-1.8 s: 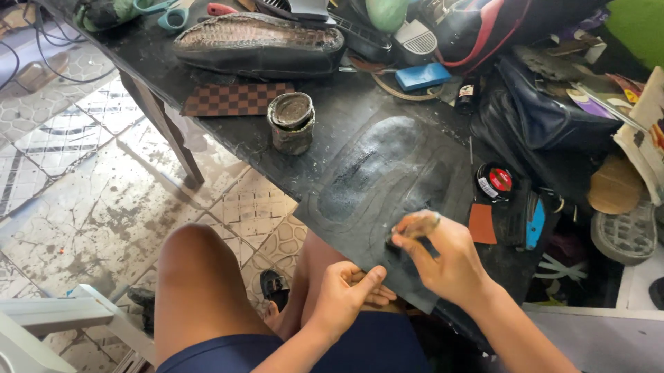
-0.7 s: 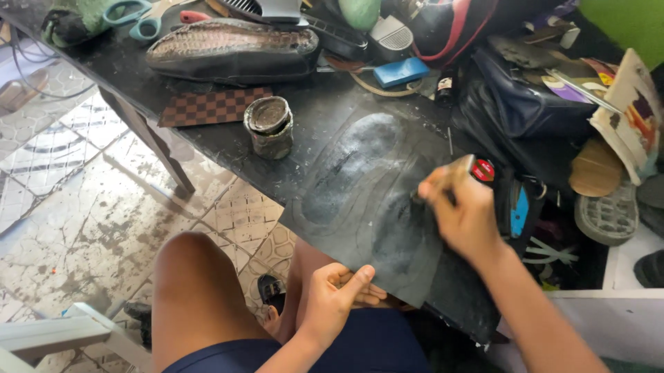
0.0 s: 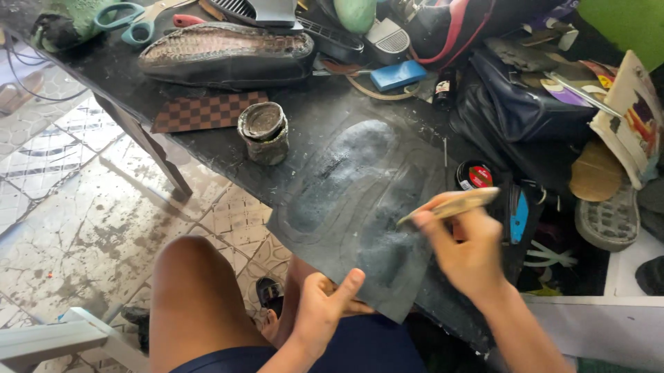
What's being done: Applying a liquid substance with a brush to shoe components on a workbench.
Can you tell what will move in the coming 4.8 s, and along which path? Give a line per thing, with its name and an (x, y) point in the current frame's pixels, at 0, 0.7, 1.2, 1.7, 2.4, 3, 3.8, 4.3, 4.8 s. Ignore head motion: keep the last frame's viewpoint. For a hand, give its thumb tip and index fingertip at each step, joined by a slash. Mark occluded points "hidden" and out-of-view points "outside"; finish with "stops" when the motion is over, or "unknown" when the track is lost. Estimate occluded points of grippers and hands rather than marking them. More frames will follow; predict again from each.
wooden-handled paintbrush: (448, 208) (439, 163) (430, 198) (404, 214) outside (306, 42) (281, 69) (304, 25) hidden
black sheet with sole outlines: (360, 207) (358, 206) (354, 207) (356, 207) (344, 214) stops
round crusty tin lid: (262, 120) (262, 120) (262, 120) (262, 120) (262, 120) (242, 100) (230, 97) (234, 101) (260, 123)
left hand: (355, 273)/(358, 290) (358, 274)/(351, 291) (363, 289)/(363, 282) (348, 271)/(350, 288) (252, 221)/(246, 216) (232, 105)/(231, 109) (218, 97)/(222, 109) (224, 105)/(226, 113) (269, 159)/(250, 129)
right hand: (421, 218)/(427, 214) (415, 177)/(424, 170) (411, 206)/(418, 201) (387, 223)/(392, 213) outside (302, 27)/(312, 14) (267, 53)/(291, 55) (339, 1)/(321, 14) unknown

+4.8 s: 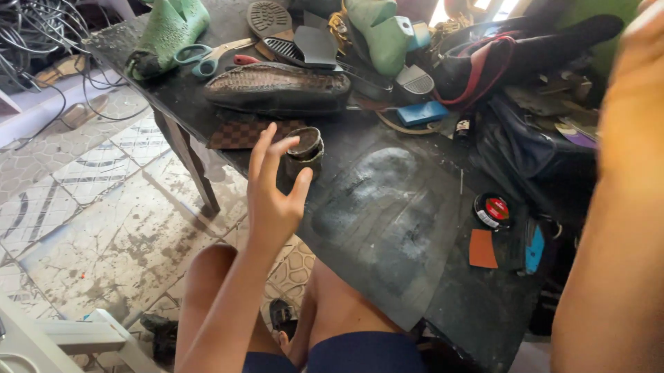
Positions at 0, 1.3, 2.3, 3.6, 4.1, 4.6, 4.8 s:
wooden-handled paintbrush: hidden (391, 231) (405, 224) (444, 185) (442, 190) (448, 188) (397, 249)
black sheet with sole outlines: (380, 222) (375, 228) stops
left hand: (306, 172)/(295, 146) (353, 278)/(350, 292) (352, 280)/(351, 293) (351, 285)/(355, 288) (352, 286)/(355, 292) (352, 282)/(356, 287) (354, 286)/(357, 297)

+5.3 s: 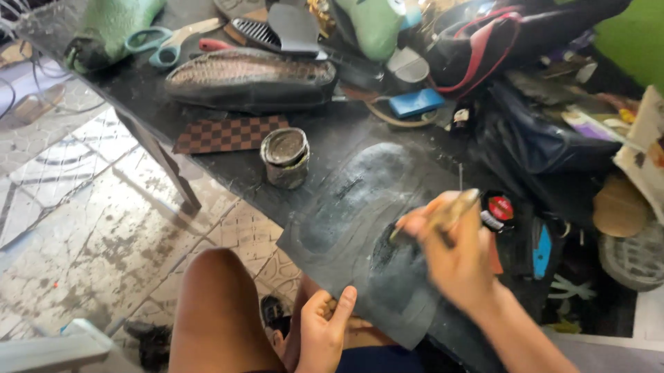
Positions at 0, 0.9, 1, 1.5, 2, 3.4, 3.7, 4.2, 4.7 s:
wooden-handled paintbrush: (438, 218) (452, 186) (468, 166) (448, 210) (436, 210) (435, 195) (427, 201) (424, 199) (493, 168)
right hand: (419, 218)/(434, 205) (430, 189)/(452, 172) (448, 172)/(469, 160) (425, 214)/(438, 204) (422, 208)/(439, 194) (415, 199)/(438, 179) (410, 203)/(435, 180) (408, 197)/(426, 180) (461, 172)/(482, 161)

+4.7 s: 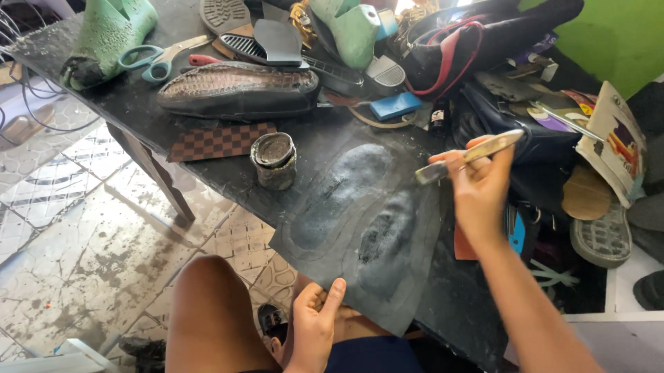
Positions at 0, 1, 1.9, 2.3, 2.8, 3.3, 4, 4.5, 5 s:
wooden-handled paintbrush: (469, 156) (429, 227) (450, 165) (420, 268) (517, 180) (515, 190) (481, 164) (340, 56) (271, 115)
black sheet with sole outlines: (359, 225) (354, 226) (357, 228) (357, 226) (374, 229) (374, 225) (360, 236) stops
round crusty tin lid: (273, 149) (273, 149) (273, 149) (273, 149) (273, 149) (273, 149) (273, 149) (270, 150) (249, 132)
left hand: (339, 282)/(342, 301) (365, 305)/(344, 276) (367, 307)/(346, 274) (363, 302)/(346, 271) (343, 273)/(336, 281) (308, 238)/(318, 235) (248, 253)/(209, 238) (274, 163)/(264, 158) (235, 129)/(236, 137)
right hand: (439, 161)/(458, 151) (415, 225)/(426, 216) (434, 169)/(451, 160) (407, 269)/(421, 258) (497, 168)/(514, 167) (507, 179)/(523, 180) (461, 158)/(489, 154) (328, 39)/(341, 43) (258, 121)/(284, 112)

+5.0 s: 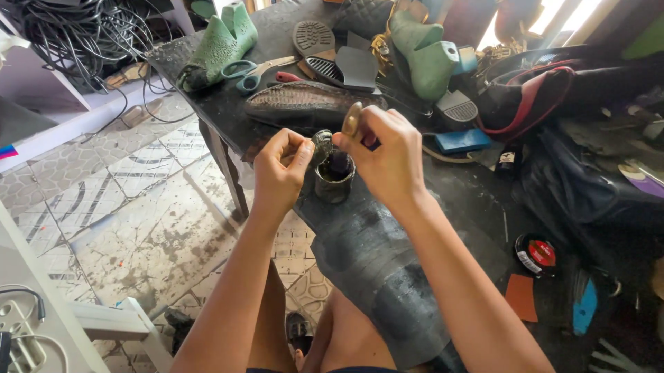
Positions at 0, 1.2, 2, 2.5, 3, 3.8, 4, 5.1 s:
wooden-handled paintbrush: (347, 135) (353, 127) (632, 214) (531, 254) (520, 239) (544, 250) (604, 238) (511, 222)
round crusty tin lid: (321, 146) (320, 146) (343, 171) stops
left hand: (310, 142)/(309, 150) (312, 144)/(308, 153) (378, 267)/(386, 252) outside/(504, 364) outside/(497, 351) outside/(497, 351) outside/(498, 352) outside/(493, 351)
right hand: (334, 138)/(359, 133) (368, 118)/(363, 126) outside/(652, 216) (527, 247)/(527, 250) (505, 248)/(518, 242) (518, 258)/(527, 253) (555, 238)/(565, 239) (493, 225)/(512, 232)

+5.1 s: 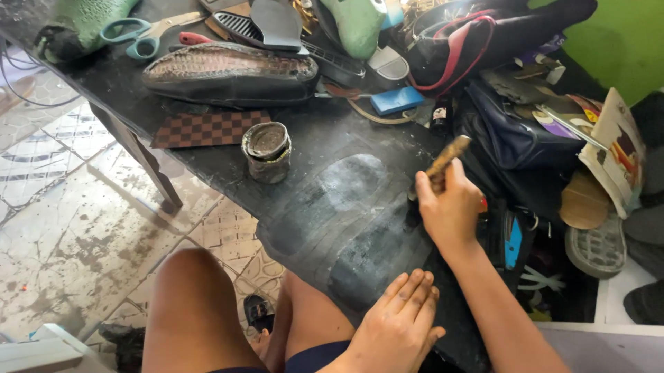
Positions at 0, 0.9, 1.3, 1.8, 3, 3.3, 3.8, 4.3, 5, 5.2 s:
wooden-handled paintbrush: (438, 169) (420, 173) (419, 174) (462, 191) (427, 174) (424, 173) (417, 182) (472, 169) (436, 192) (456, 176)
right hand: (423, 174)/(440, 179) (407, 180)/(421, 178) (403, 184)/(415, 182) (442, 193)/(450, 195) (408, 187)/(418, 180) (407, 184)/(419, 178) (399, 194)/(408, 188) (433, 184)/(439, 178) (423, 201)/(430, 192) (438, 186)/(445, 176)

